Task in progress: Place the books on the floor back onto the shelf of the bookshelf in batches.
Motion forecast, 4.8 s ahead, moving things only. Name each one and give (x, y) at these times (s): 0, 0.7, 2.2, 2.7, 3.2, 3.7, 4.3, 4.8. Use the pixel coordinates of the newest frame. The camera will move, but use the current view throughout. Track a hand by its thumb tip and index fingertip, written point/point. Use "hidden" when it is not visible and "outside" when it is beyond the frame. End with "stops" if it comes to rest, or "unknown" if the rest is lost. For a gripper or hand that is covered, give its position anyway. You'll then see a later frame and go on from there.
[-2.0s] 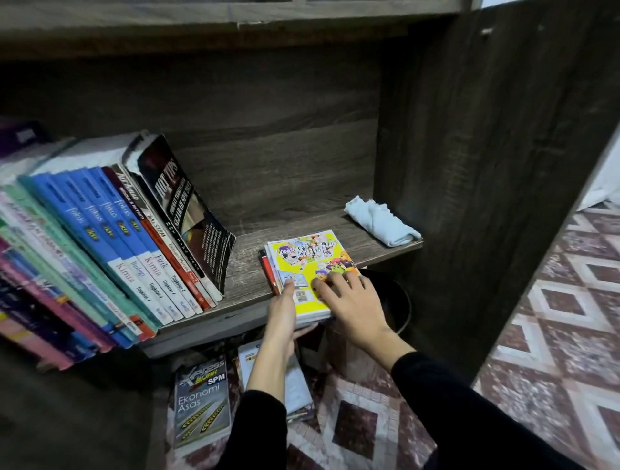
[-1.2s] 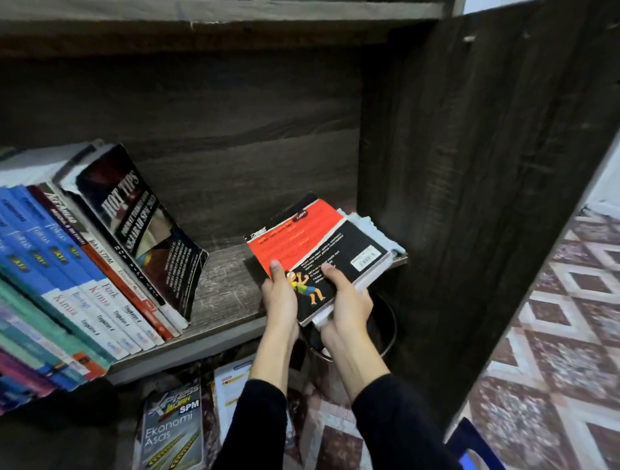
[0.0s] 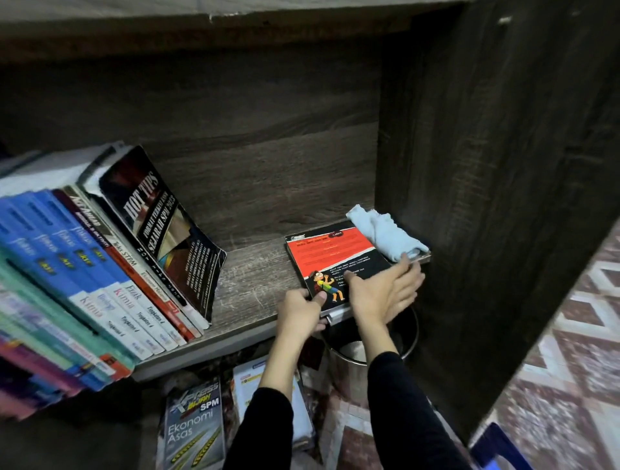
red and black Cerita Hantu book: (337, 264) (338, 264) (151, 266) (157, 255) (163, 243) (167, 236) (179, 246) (179, 246)
purple and white cartoon book: (339, 314) (346, 268) (346, 268) (346, 268) (346, 268) (346, 268) (339, 269) (341, 271)
left hand: (322, 292)/(318, 293) (323, 287)/(306, 293) (193, 268)/(138, 204) (186, 282)/(133, 211) (176, 272)/(129, 213) (176, 268)/(130, 211) (303, 286)/(295, 293) (334, 297)/(320, 304)
right hand: (348, 271)/(406, 256) (358, 269)/(386, 248) (193, 330)/(180, 270) (206, 315)/(192, 273) (219, 309)/(203, 273) (212, 303)/(199, 270) (365, 254)/(388, 251) (361, 272)/(391, 267)

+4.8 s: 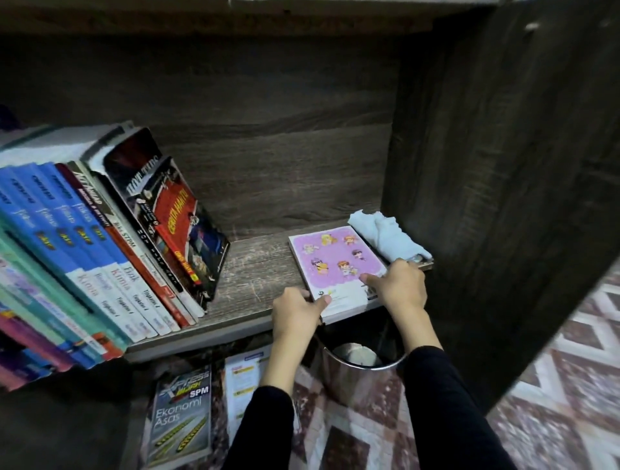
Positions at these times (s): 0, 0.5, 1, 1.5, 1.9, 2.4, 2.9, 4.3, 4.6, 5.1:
purple and white cartoon book: (341, 270) (324, 271) (308, 243) (205, 211) (184, 221) (190, 221) (195, 216) (148, 174) stops
yellow comic book with deer on back: hidden hidden hidden (348, 273) (348, 273) (348, 273) (348, 273) (335, 274) (341, 276) (324, 263)
left hand: (332, 296)/(317, 302) (298, 279)/(302, 284) (275, 260)/(272, 260) (230, 205)/(168, 159) (197, 238)/(152, 177) (178, 269)/(159, 200) (174, 242)/(129, 179) (289, 276)/(287, 284) (319, 286)/(312, 305) (296, 271)/(298, 273)
right hand: (361, 273)/(391, 271) (344, 268)/(346, 271) (326, 252)/(322, 243) (229, 263)/(227, 232) (195, 298)/(194, 246) (221, 295)/(209, 265) (218, 287)/(209, 261) (372, 253)/(390, 252) (367, 280)/(392, 279) (335, 274)/(335, 263)

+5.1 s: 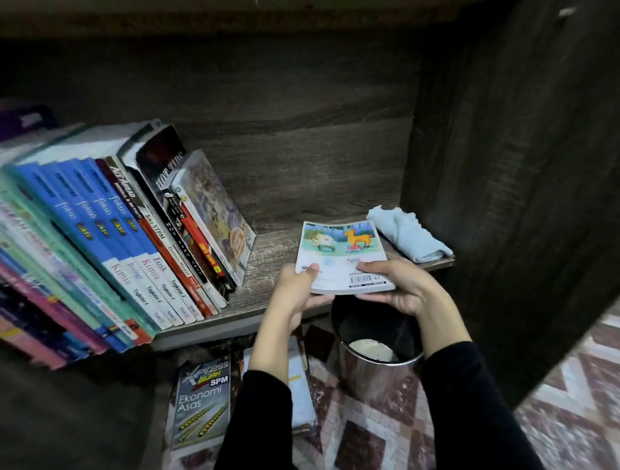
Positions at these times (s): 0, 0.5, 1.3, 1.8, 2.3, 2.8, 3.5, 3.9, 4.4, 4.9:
yellow comic book with deer on back: (342, 258) (294, 203) (218, 221) (227, 219) (227, 218) (224, 215) stops
white and pink WOW Grafik SPM book: (293, 386) (293, 386) (293, 386) (293, 386) (293, 386) (293, 386) (293, 386) (293, 386) (265, 368) (259, 372)
left hand: (315, 265)/(317, 267) (247, 199)/(222, 174) (217, 232)/(193, 173) (206, 227)/(184, 172) (198, 229)/(183, 179) (199, 228)/(184, 182) (243, 323)/(247, 316) (253, 405)/(243, 400) (256, 404)/(256, 415) (261, 393)/(257, 406)
right hand: (354, 268)/(354, 257) (303, 249)/(309, 211) (224, 298)/(222, 249) (236, 285)/(241, 270) (240, 280)/(239, 264) (242, 271)/(241, 252) (291, 323)/(291, 320) (309, 386)/(311, 377) (293, 389)/(304, 394) (285, 381)/(285, 404)

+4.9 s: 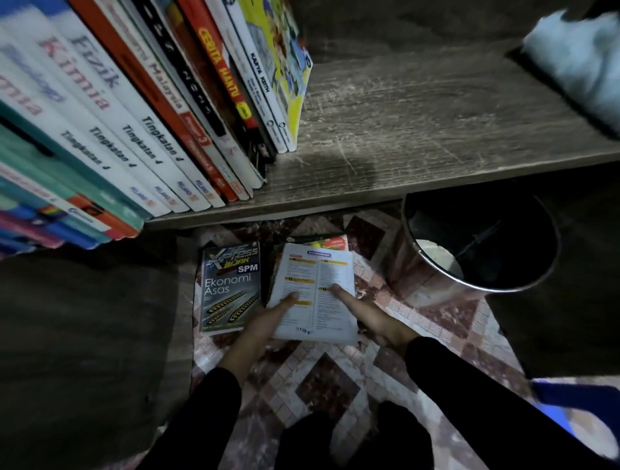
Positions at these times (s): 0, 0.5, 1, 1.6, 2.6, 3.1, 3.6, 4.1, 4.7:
book with colourful collage back cover: hidden hidden hidden (579, 127) hidden outside outside outside hidden
green comic book: hidden hidden hidden hidden outside (612, 219) (514, 201) (576, 121) (576, 121)
white and pink WOW Grafik SPM book: (315, 293) (340, 321) hidden outside hidden outside outside hidden hidden
left hand: (301, 293)/(293, 304) (304, 299)/(305, 310) (463, 337)/(450, 354) (457, 181)/(426, 206) (448, 127)/(453, 142) (463, 144)/(454, 146) (478, 150)/(459, 150) (498, 154)/(475, 155) (399, 105)/(400, 95)
right hand: (330, 284)/(326, 305) (351, 280)/(348, 279) (611, 309)/(568, 289) (517, 163)/(555, 163) outside (547, 164)/(533, 177) (547, 141)/outside (530, 128)/outside (532, 65)/(564, 20)

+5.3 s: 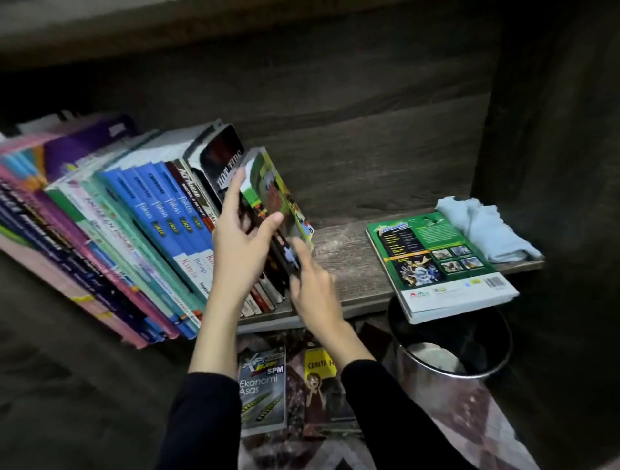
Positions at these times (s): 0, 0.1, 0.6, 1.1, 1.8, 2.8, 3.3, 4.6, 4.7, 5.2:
book with colourful collage back cover: (275, 213) (274, 209) (278, 209) (286, 200) stops
green comic book: (438, 262) (438, 262) (438, 262) (438, 262) (426, 258) (408, 263) (386, 205) (290, 210) (291, 210) (295, 203)
left hand: (279, 212)/(245, 167) (276, 217)/(245, 172) (265, 219)/(241, 169) (266, 215)/(240, 175) (392, 267)/(373, 279) (367, 270)/(373, 270) (325, 232)/(318, 213) (276, 219)/(256, 156) (274, 219)/(254, 158) (269, 213)/(249, 166)
right hand: (294, 273)/(287, 231) (295, 277)/(284, 232) (307, 281)/(294, 244) (305, 278)/(297, 245) (435, 264)/(477, 252) (422, 263)/(417, 264) (396, 232)/(409, 206) (302, 291)/(294, 242) (300, 291)/(294, 250) (306, 277)/(304, 249)

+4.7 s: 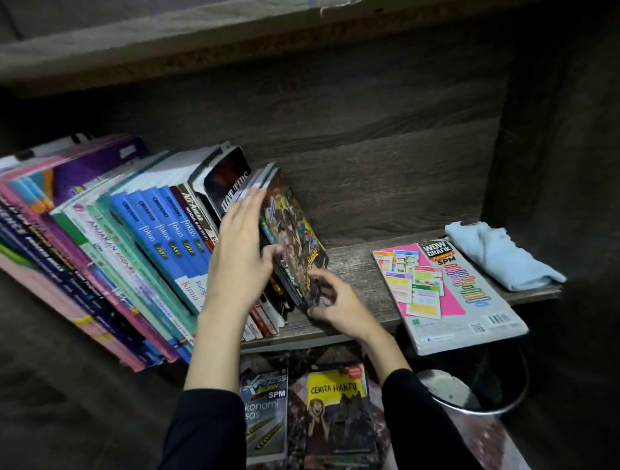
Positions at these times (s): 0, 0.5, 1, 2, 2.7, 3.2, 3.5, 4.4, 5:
white and pink WOW Grafik SPM book: (446, 293) (446, 293) (446, 293) (435, 299) (377, 225) (286, 222) (291, 221) (300, 226) (305, 222)
left hand: (278, 242)/(259, 181) (273, 236)/(254, 189) (286, 237)/(282, 212) (400, 304)/(394, 320) (342, 261)/(315, 236) (298, 223)/(241, 171) (297, 230)/(260, 176) (280, 232)/(264, 185) (245, 224)/(250, 163)
right hand: (304, 315)/(299, 273) (310, 300)/(309, 271) (348, 266)/(344, 239) (464, 294)/(486, 301) (391, 271)/(398, 234) (312, 294)/(301, 252) (307, 290)/(298, 248) (309, 298)/(314, 252) (290, 269)/(306, 233)

